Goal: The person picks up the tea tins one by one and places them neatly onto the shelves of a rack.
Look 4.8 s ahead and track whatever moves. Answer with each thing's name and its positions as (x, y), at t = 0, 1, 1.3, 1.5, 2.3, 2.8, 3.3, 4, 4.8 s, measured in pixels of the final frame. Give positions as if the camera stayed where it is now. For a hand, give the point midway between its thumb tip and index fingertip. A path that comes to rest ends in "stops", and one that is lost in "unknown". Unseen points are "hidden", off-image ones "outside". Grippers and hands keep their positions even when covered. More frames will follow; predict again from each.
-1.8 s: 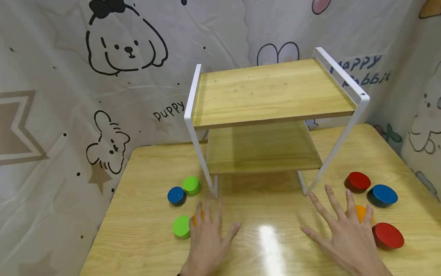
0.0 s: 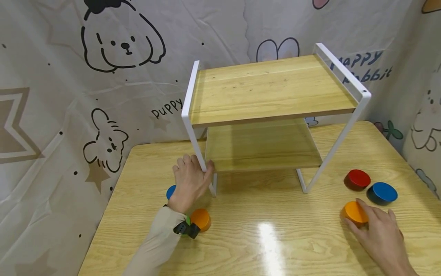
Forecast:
orange round tea tin: (356, 212) (333, 207) (326, 203) (322, 200) (309, 191) (304, 187) (295, 184) (272, 176) (242, 161)
right hand: (349, 210) (326, 202) (319, 198) (314, 195) (303, 187) (297, 182) (288, 179) (266, 173) (236, 159)

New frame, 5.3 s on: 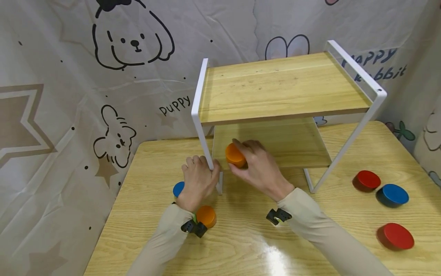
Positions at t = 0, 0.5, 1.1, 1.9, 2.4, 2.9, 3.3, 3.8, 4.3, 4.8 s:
orange round tea tin: (236, 155) (230, 153) stops
right hand: (231, 152) (225, 151) (224, 149) (226, 150) (235, 151) (255, 153) (272, 159) (295, 170) (316, 184) (348, 194)

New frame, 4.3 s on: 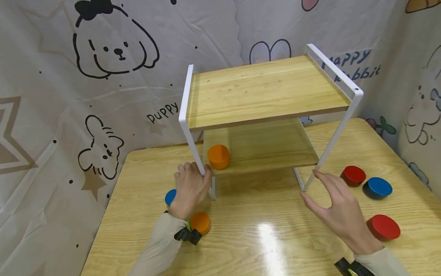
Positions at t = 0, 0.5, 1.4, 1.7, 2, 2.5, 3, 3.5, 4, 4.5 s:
red round tea tin: (383, 228) (383, 228) (383, 228) (383, 228) (383, 228) (382, 227) (383, 228) (378, 222) (370, 217) (359, 212)
right hand: (305, 183) (336, 190) (366, 207) (367, 209) (369, 213) (370, 218) (373, 221) (368, 215) (360, 212) (348, 207)

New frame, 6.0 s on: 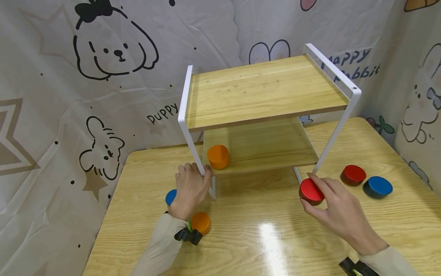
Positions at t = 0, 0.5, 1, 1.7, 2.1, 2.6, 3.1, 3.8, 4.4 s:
red round tea tin: (311, 192) (306, 187) (299, 182) (290, 176) (284, 171) (281, 169) (278, 161) (264, 155) (255, 153)
right hand: (302, 186) (297, 180) (291, 175) (282, 171) (276, 168) (274, 166) (270, 157) (259, 154) (250, 153)

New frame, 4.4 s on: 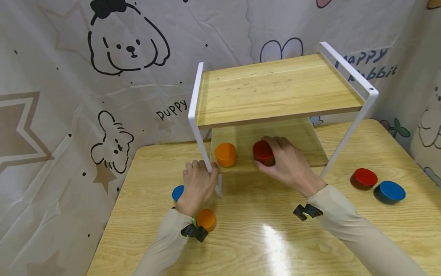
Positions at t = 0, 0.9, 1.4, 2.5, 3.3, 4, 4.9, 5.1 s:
red round tea tin: (264, 153) (258, 151) (255, 150) stops
right hand: (258, 152) (252, 150) (250, 150) (247, 149) (249, 148) (256, 151) (274, 157) (280, 159)

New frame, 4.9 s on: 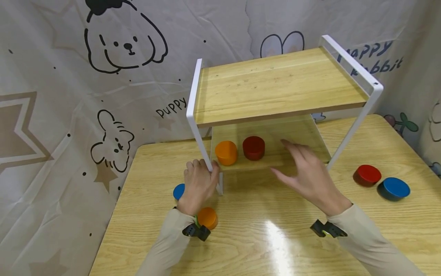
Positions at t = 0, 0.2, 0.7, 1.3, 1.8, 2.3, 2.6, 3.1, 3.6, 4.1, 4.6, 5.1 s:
right hand: (275, 155) (282, 157) (303, 166) (341, 180) (363, 180) (380, 183) (388, 186) (390, 185) (389, 185) (389, 185) (388, 185) (385, 183)

